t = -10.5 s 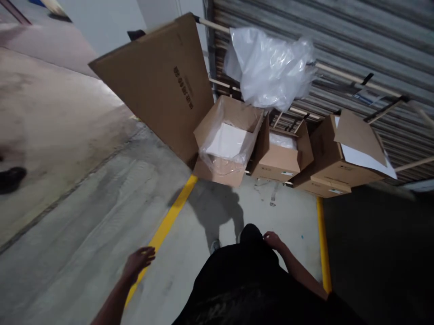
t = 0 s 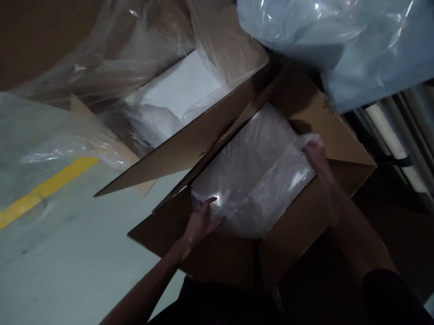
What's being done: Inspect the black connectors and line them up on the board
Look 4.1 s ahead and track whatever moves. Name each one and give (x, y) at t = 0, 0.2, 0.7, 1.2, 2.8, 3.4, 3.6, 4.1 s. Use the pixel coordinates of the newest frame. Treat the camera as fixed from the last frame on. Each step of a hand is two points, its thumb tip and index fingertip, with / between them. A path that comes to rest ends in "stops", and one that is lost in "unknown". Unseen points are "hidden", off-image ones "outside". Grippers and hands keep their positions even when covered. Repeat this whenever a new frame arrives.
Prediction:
cardboard box with flaps: (252, 185) (252, 185) (252, 185) (252, 185) (254, 188) (268, 175) stops
left hand: (221, 220)/(217, 204) (227, 223)/(238, 210) (235, 214)/(235, 218) (247, 212)/(239, 202) (227, 204)/(227, 193) (252, 154)/(245, 140) (249, 153)/(243, 139) (249, 161)/(241, 143)
right hand: (303, 148)/(303, 137) (279, 185)/(264, 165) (294, 161)/(293, 161) (286, 153)/(294, 141) (320, 159)/(328, 142) (288, 178)/(299, 176) (280, 175)/(291, 171) (280, 175)/(291, 175)

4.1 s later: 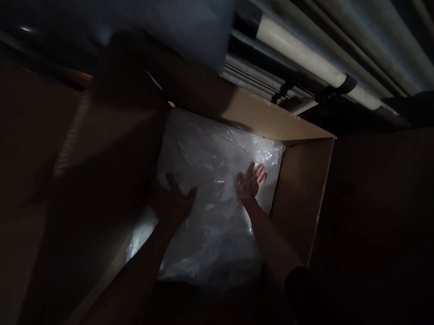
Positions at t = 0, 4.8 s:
cardboard box with flaps: (214, 194) (215, 236)
clear plastic box liner: (212, 194) (182, 226)
left hand: (195, 185)/(167, 172) outside
right hand: (241, 171)/(253, 162) (247, 310)/(252, 289)

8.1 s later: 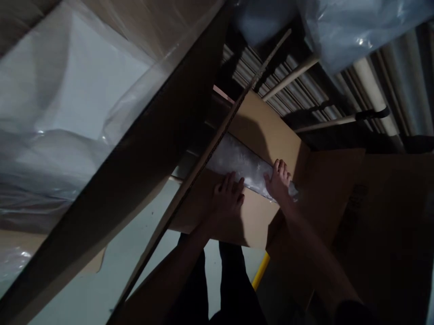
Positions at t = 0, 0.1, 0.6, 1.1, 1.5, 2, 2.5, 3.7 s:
cardboard box with flaps: (244, 176) (243, 173) (244, 175) (242, 172) (242, 172) (242, 172) (255, 175) (270, 172)
clear plastic box liner: (245, 166) (243, 167) (268, 166) (268, 166) (268, 166) (268, 166) (268, 166) (263, 161)
left hand: (241, 196)/(242, 179) (248, 193)/(250, 176) (257, 175)/(255, 158) (252, 173)/(251, 159) (256, 177)/(255, 164) (242, 163)/(231, 144) (242, 183)/(235, 163) (272, 208)/(267, 211)
right hand: (264, 174)/(274, 163) (262, 172)/(273, 162) (288, 182)/(286, 174) (272, 190)/(279, 183) (265, 183)/(275, 179) (267, 183)/(276, 179) (301, 208)/(303, 196) (320, 176)/(316, 171)

